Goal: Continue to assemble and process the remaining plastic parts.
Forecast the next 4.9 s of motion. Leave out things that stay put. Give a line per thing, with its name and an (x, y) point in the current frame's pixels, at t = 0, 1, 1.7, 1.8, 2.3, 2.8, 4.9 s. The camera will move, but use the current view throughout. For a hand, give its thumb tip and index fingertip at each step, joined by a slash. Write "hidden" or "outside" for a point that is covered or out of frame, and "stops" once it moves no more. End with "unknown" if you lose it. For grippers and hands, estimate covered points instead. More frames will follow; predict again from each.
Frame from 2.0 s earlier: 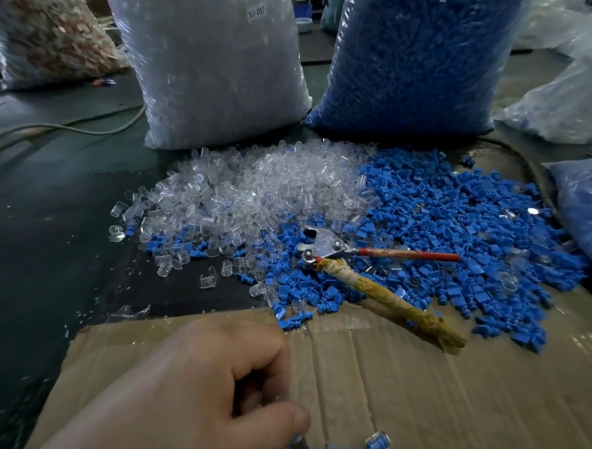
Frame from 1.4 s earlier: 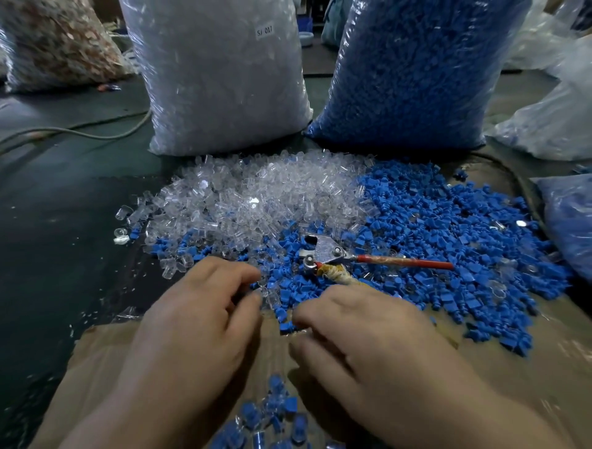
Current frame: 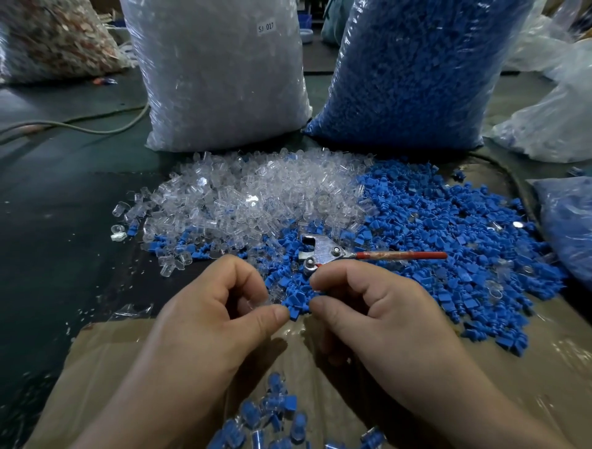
pliers with red and taped yellow handles: (344, 258) (344, 258) (344, 258) (344, 258) (353, 251) (323, 282) (354, 261)
small blue and clear plastic part: (269, 302) (298, 302) (285, 300) (282, 302) (278, 294) (260, 279) (286, 307)
left hand: (291, 326)/(269, 295) (305, 323)/(298, 295) (307, 321)/(287, 297) (288, 318)/(287, 302) (277, 304)/(278, 295) (258, 295)/(257, 275) (285, 309)/(291, 292)
right hand: (307, 302)/(306, 284) (313, 309)/(296, 287) (333, 297)/(332, 233) (342, 290)/(358, 221) (358, 280)/(361, 241) (336, 320)/(332, 263) (342, 280)/(353, 249)

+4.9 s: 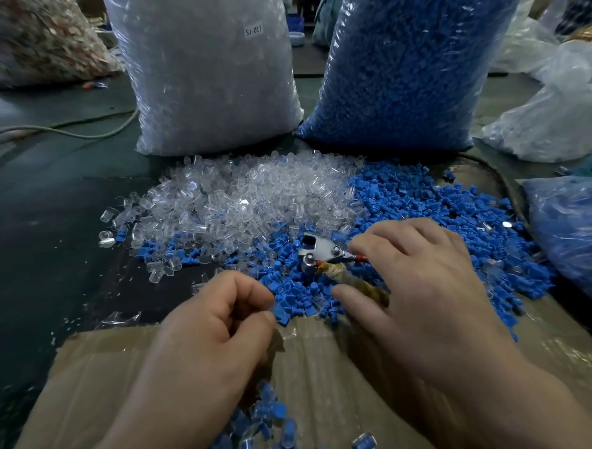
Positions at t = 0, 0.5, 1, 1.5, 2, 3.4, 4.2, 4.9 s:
pliers with red and taped yellow handles: (343, 265) (343, 265) (343, 265) (343, 265) (343, 265) (343, 265) (343, 265) (351, 237)
small blue and clear plastic part: (277, 313) (287, 322) (261, 346) (258, 391) stops
small blue and clear plastic part: hidden hidden hidden (258, 303) (264, 302) (277, 298) (269, 303) (258, 287)
left hand: (275, 315)/(280, 298) (292, 289)/(294, 313) (271, 336)/(261, 353) (275, 317)/(253, 301) (269, 308)/(262, 307) (281, 317)/(279, 294) (277, 316)/(266, 306) (254, 298)/(255, 290)
right hand: (331, 284)/(344, 253) (300, 316)/(309, 326) (296, 317)/(317, 326) (271, 323)/(282, 291) (281, 311)/(300, 318) (302, 302)/(293, 299) (310, 305)/(315, 225) (360, 276)/(359, 221)

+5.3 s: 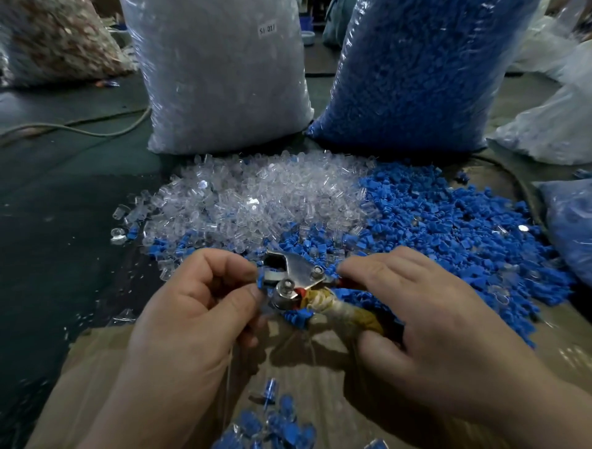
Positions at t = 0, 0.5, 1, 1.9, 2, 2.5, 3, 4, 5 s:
pliers with red and taped yellow handles: (327, 292) (336, 297) (355, 267) stops
small blue and clear plastic part: (262, 280) (268, 283) (279, 306) (307, 326) (314, 331) (289, 343) (288, 355) stops
small blue and clear plastic part: hidden hidden hidden hidden hidden hidden (268, 301) (255, 296) (298, 310)
left hand: (259, 292)/(260, 278) (267, 303)/(265, 278) (273, 313)/(281, 300) (309, 323)/(302, 327) (317, 341)/(314, 329) (300, 351)/(283, 345) (280, 316)/(283, 291) (284, 306)/(257, 286) (294, 324)/(289, 303)
right hand: (355, 331)/(334, 265) (348, 339)/(335, 280) (352, 296)/(368, 254) (301, 332)/(315, 352) (314, 345)/(325, 373) (286, 329)/(293, 297) (298, 315)/(297, 303) (307, 327)/(290, 303) (296, 321)/(298, 302)

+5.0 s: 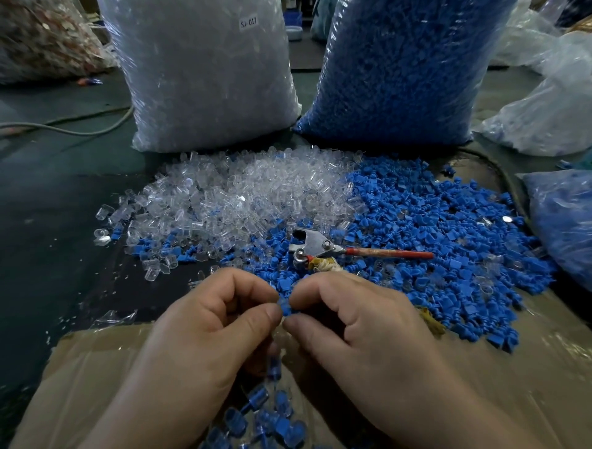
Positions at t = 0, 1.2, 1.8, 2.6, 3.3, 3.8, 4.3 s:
pliers with red and taped yellow handles: (336, 258) (340, 259) (308, 284) (329, 269) (328, 259) stops
small blue and clear plastic part: (283, 305) (257, 289) (239, 275) (232, 270) (281, 307) (282, 309) (255, 305)
left hand: (278, 320)/(275, 299) (253, 317)/(253, 284) (238, 295)/(240, 274) (234, 290)/(223, 272) (289, 329)/(285, 297) unknown
right hand: (281, 317)/(282, 298) (350, 287)/(356, 238) (334, 326)/(319, 255) (333, 304)/(335, 255) (283, 318)/(297, 313) (281, 305)/(296, 318) (352, 323)/(346, 314)

